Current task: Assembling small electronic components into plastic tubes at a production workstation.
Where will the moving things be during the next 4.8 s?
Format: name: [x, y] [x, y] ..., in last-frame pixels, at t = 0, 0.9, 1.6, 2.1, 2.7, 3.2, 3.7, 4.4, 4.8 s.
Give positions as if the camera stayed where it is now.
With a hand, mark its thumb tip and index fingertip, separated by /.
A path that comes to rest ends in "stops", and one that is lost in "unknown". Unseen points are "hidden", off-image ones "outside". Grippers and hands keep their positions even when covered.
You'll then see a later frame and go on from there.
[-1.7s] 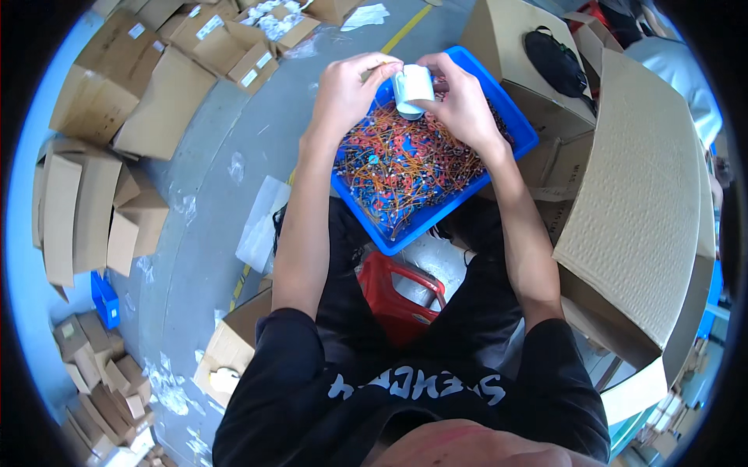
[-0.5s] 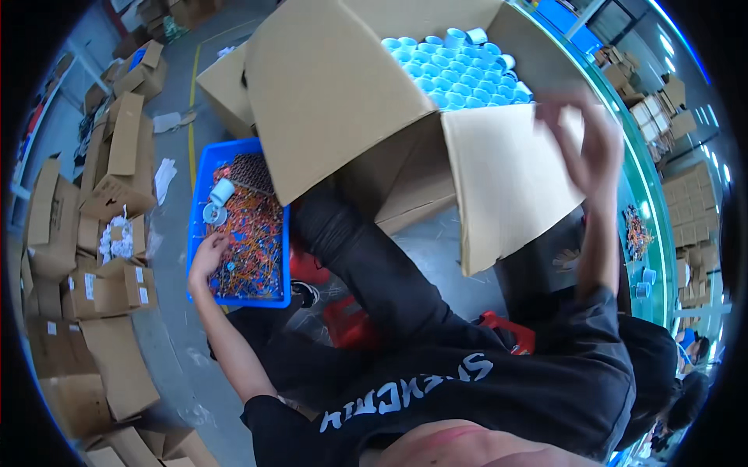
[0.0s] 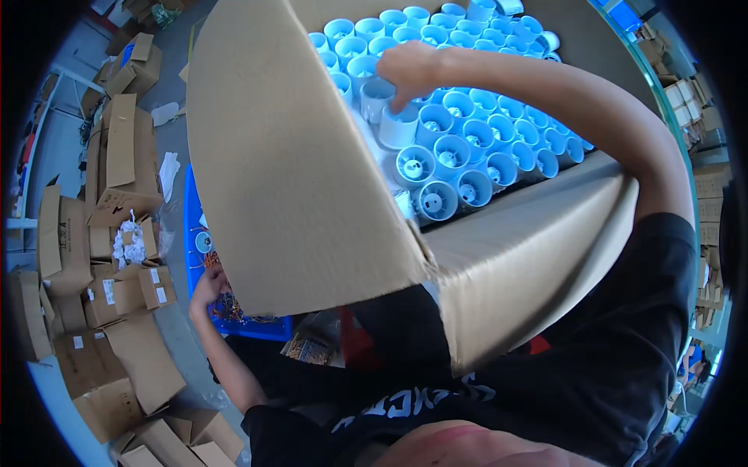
light blue plastic tube: [376, 99] [357, 453] [240, 222] [203, 254] [173, 252] [139, 274] [140, 273] [144, 273] [151, 266]
light blue plastic tube: [399, 125] [261, 427] [236, 257] stops
small component with orange wire: hidden hidden hidden [174, 254] [149, 227] [146, 245] [143, 275] [151, 279] [154, 263]
left hand: [226, 269]/[228, 267] [222, 277]/[221, 274] [237, 275]/[239, 276] [172, 268]/[174, 262] [154, 257]/[152, 247] [134, 294]/[130, 262] [134, 299]/[126, 259] [128, 296]/[130, 255] [131, 287]/[138, 248]
right hand: [401, 110]/[394, 88] [300, 410]/[286, 378] [226, 229]/[227, 212] [178, 253]/[178, 239] [149, 245]/[152, 235] [142, 242]/[147, 234] [154, 283]/[157, 269] [157, 286]/[157, 274] [158, 269]/[149, 251]

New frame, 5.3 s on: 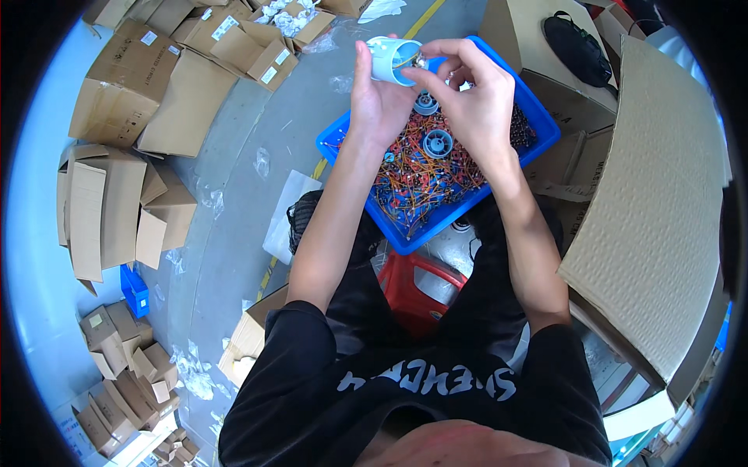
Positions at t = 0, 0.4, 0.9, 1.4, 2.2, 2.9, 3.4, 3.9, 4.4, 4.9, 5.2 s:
light blue plastic tube: [394, 61] [403, 57] [397, 64] [384, 71] [386, 74] [383, 78] [362, 80] [358, 83] [386, 73] [372, 73] [371, 77]
small component with orange wire: [417, 61] [429, 56] [416, 59] [399, 72] [396, 75] [391, 77] [360, 81] [362, 83] [403, 74] [372, 73] [367, 78]
left hand: [352, 44]/[402, 36] [352, 46]/[399, 31] [387, 51]/[410, 32] [369, 52]/[398, 39] [371, 56]/[403, 44] [368, 63]/[391, 54] [343, 66]/[366, 56] [349, 65]/[372, 58] [372, 53]/[401, 50] [348, 55]/[368, 47] [345, 60]/[364, 48]
right hand: [414, 73]/[431, 55] [420, 65]/[437, 51] [418, 71]/[426, 58] [405, 82]/[405, 64] [412, 84]/[404, 67] [403, 89]/[399, 74] [366, 92]/[366, 79] [374, 93]/[387, 85] [407, 89]/[426, 84] [407, 76]/[431, 68] [380, 84]/[385, 65]

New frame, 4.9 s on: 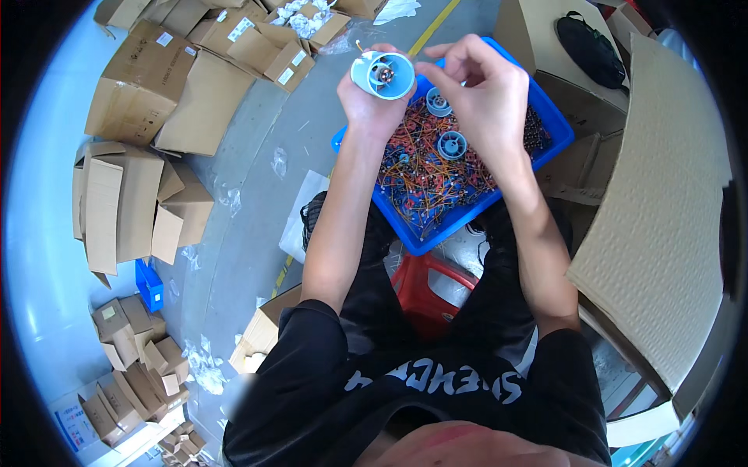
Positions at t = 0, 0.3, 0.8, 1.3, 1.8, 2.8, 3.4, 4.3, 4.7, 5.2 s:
light blue plastic tube: [383, 75] [377, 79] [362, 83] [372, 84] [392, 80] [408, 65] [407, 94] [460, 137] stops
light blue plastic tube: [451, 145] [451, 145] [451, 145] [451, 145] [451, 145] [451, 145] [451, 145] [445, 143] [395, 92] [383, 67]
small component with orange wire: [383, 75] [377, 80] [330, 57] [376, 82] [397, 78] [421, 28] [383, 64] hidden hidden hidden
left hand: [360, 58]/[379, 49] [357, 62]/[375, 50] [343, 59]/[377, 54] [352, 61]/[379, 54] [371, 54]/[401, 51] [418, 68]/[401, 47] [387, 62]/[395, 60] [436, 135]/[427, 129] [387, 87]/[385, 88] [380, 57]/[392, 56]
right hand: [416, 78]/[439, 70] [391, 86]/[394, 67] [384, 93]/[384, 80] [381, 93]/[382, 79] [398, 90]/[403, 76] [409, 71]/[429, 47] [410, 100]/[412, 67] [456, 95]/[471, 84] [431, 171]/[436, 156] [416, 163]/[408, 153]

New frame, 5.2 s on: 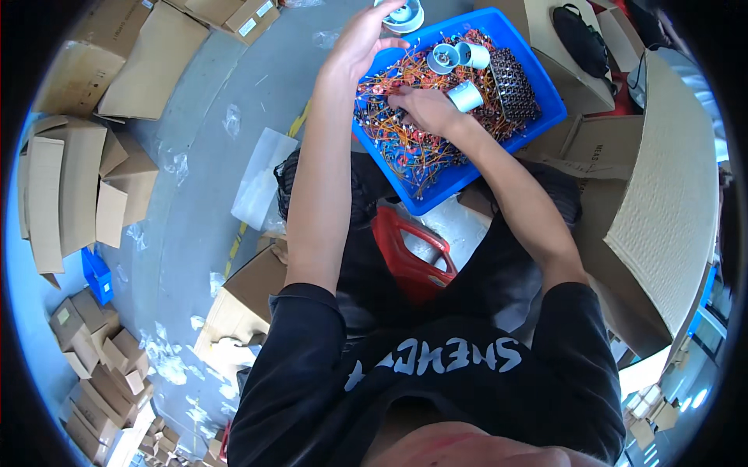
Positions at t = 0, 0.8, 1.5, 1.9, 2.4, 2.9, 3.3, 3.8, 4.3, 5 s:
light blue plastic tube: [400, 12] [385, 3] [437, 86] [411, 43] [411, 41] [369, 2] [375, 4] [377, 3] [376, 1] [406, 6]
small component with orange wire: hidden hidden [456, 48] [400, 7] outside [416, 18] [425, 11] [412, 6] [390, 24] [410, 18]
left hand: [402, 0]/[410, 3] outside [459, 63]/[453, 61] [404, 6]/[429, 14] outside outside outside outside outside outside
right hand: [407, 118]/[397, 108] [403, 111]/[409, 108] [468, 8]/[444, 24] [449, 4]/[450, 1] outside/[416, 9] [435, 12]/[435, 33] [443, 8]/[440, 26] [426, 23]/[428, 36] [403, 46]/[413, 50] [416, 30]/[424, 37]

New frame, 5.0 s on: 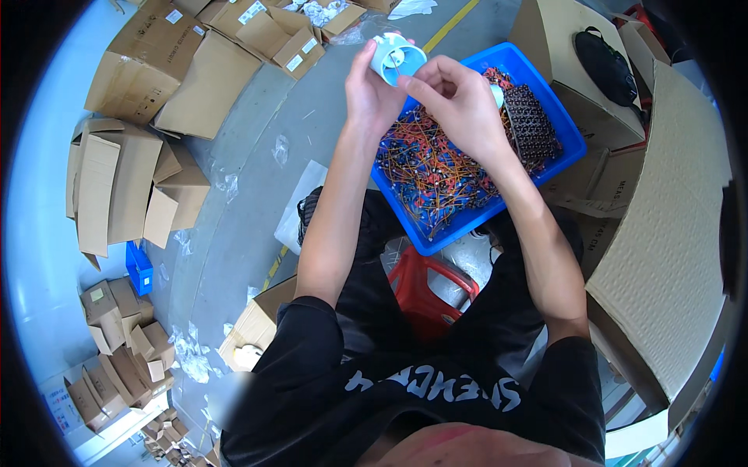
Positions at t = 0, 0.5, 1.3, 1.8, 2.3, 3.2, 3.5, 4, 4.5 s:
small component with orange wire: [399, 72] [422, 67] [421, 65] [425, 69] [421, 65] [419, 69] [360, 58] [410, 72] [413, 64]
left hand: [356, 42]/[399, 35] [376, 41]/[420, 28] [369, 44]/[412, 30] [367, 43]/[409, 28] [374, 45]/[419, 33] [378, 45]/[427, 36] [375, 46]/[419, 36] [379, 50]/[415, 44] [382, 40]/[417, 36]
right hand: [403, 84]/[415, 88] [428, 58]/[439, 76] [428, 77]/[428, 58] [429, 80]/[427, 61] [426, 77]/[426, 59] [423, 82]/[423, 65] [424, 84]/[421, 72] [416, 84]/[415, 73] [422, 74]/[424, 58]

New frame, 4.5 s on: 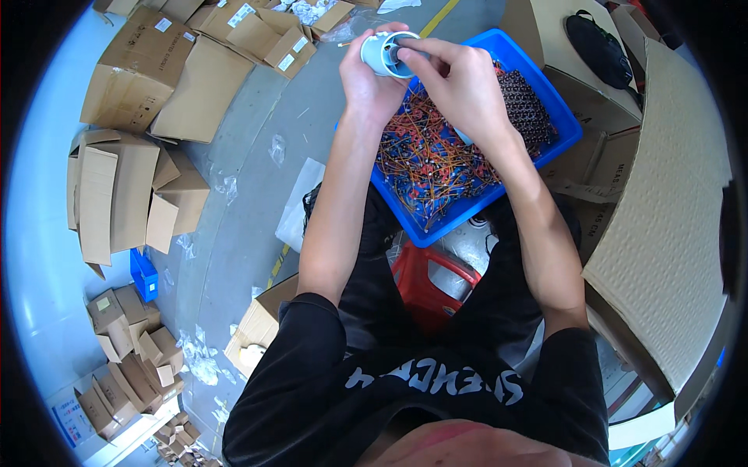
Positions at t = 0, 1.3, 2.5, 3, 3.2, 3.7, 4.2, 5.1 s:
light blue plastic tube: [389, 54] [392, 60] [440, 53] [440, 47] [445, 52] [460, 71] [478, 65] [488, 89]
small component with orange wire: [395, 55] [399, 60] [425, 18] [418, 14] [414, 17] hidden hidden hidden
left hand: [364, 33]/[399, 27] [369, 35]/[414, 27] [411, 36]/[420, 37] [447, 56]/[425, 29] [425, 47]/[427, 33] [437, 50]/[443, 50] [468, 74]/[468, 66] [445, 128]/[437, 124]
right hand: [404, 64]/[406, 48] [406, 71]/[407, 57] [433, 60]/[449, 31] [436, 55]/[458, 29] [438, 59]/[452, 29] [461, 77]/[465, 47] [479, 75]/[492, 47] outside

